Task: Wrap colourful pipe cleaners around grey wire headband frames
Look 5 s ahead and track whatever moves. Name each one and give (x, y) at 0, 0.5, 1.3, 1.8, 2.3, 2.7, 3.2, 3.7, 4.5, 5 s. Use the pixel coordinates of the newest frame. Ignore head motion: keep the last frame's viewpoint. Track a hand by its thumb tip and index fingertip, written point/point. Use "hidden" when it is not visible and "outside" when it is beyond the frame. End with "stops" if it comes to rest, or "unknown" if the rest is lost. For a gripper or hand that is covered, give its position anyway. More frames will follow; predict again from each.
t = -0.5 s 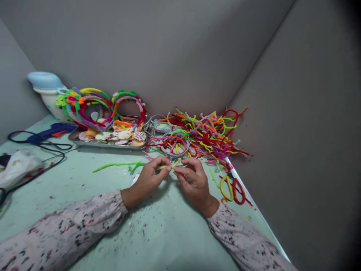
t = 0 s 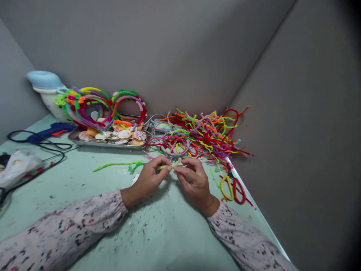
right hand: (180, 173)/(175, 169) (180, 172)/(175, 167) (181, 172)/(176, 167) (180, 171)/(176, 166) (180, 171)/(176, 166) (178, 172)/(177, 167) (178, 172)/(177, 170) (179, 171)/(178, 171) (180, 170)/(179, 173) (181, 169)/(179, 176)

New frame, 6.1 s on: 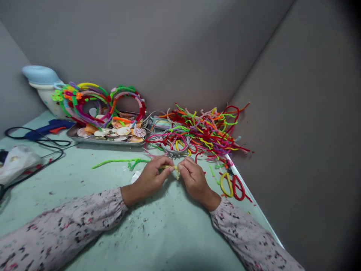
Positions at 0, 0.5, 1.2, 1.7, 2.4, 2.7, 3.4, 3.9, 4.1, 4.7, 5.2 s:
right hand: (180, 165)/(182, 175) (180, 166)/(180, 174) (184, 164)/(181, 163) (180, 168)/(177, 164) (177, 169)/(175, 165) (176, 169)/(176, 166) (175, 169)/(177, 169) (176, 169)/(177, 170) (178, 168)/(178, 172) stops

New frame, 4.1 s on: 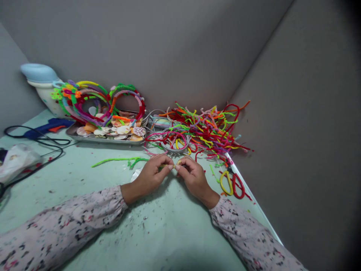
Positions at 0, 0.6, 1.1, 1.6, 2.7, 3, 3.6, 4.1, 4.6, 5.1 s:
right hand: (177, 166)/(178, 170) (178, 165)/(178, 170) (179, 164)/(180, 171) (178, 167)/(179, 164) (178, 167)/(175, 164) (178, 167)/(174, 163) (178, 166)/(175, 165) (178, 166)/(176, 165) (179, 165)/(178, 167) (180, 163)/(177, 169)

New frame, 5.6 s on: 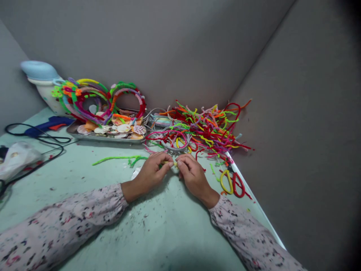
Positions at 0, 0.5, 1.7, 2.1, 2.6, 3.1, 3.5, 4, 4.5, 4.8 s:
right hand: (180, 162)/(177, 167) (180, 161)/(177, 168) (179, 166)/(175, 163) (176, 166)/(175, 163) (176, 165)/(176, 165) (176, 165)/(177, 167) (178, 164)/(177, 169) (178, 163)/(181, 160) (179, 164)/(177, 163) (178, 163)/(176, 162)

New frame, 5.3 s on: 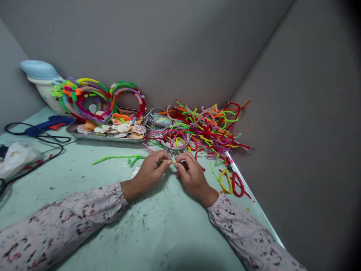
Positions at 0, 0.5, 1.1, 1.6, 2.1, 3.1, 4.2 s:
grey wire headband frame: (175, 162) (175, 162) (174, 162) (175, 163) (175, 162) (182, 153) (182, 161)
pale yellow pipe cleaner: (173, 161) (174, 162) (174, 162) (174, 163) (175, 162) (172, 153) (172, 165)
left hand: (171, 161)/(171, 163) (171, 161)/(171, 163) (171, 161)/(171, 163) (171, 161)/(171, 164) (172, 161)/(172, 164) (161, 151)/(160, 159) (175, 165)/(175, 170)
right hand: (177, 163)/(176, 163) (177, 164)/(175, 165) (179, 161)/(174, 165) (179, 160)/(174, 166) (179, 160)/(176, 168) (193, 151)/(191, 146) (188, 160)/(183, 157)

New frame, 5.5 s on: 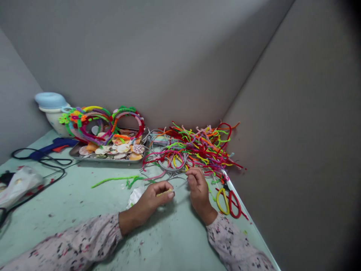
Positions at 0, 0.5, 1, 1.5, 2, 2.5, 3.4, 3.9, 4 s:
grey wire headband frame: (178, 178) (178, 178) (178, 180) (176, 180) (176, 178) (174, 174) (175, 173) stops
pale yellow pipe cleaner: (166, 192) (164, 187) (163, 188) (159, 192) (157, 186) (154, 184) (157, 192) (155, 198) (155, 201)
left hand: (175, 193)/(170, 196) (169, 189)/(168, 187) (169, 188)/(167, 188) (169, 191)/(165, 194) (165, 188)/(162, 191) (161, 175)/(158, 180) (164, 175)/(163, 178) stops
right hand: (190, 175)/(187, 176) (190, 175)/(187, 176) (189, 176)/(188, 180) (188, 178)/(187, 183) (188, 177)/(184, 173) (189, 172)/(186, 169) (188, 172)/(183, 174) (185, 174)/(180, 175) (184, 175)/(179, 176)

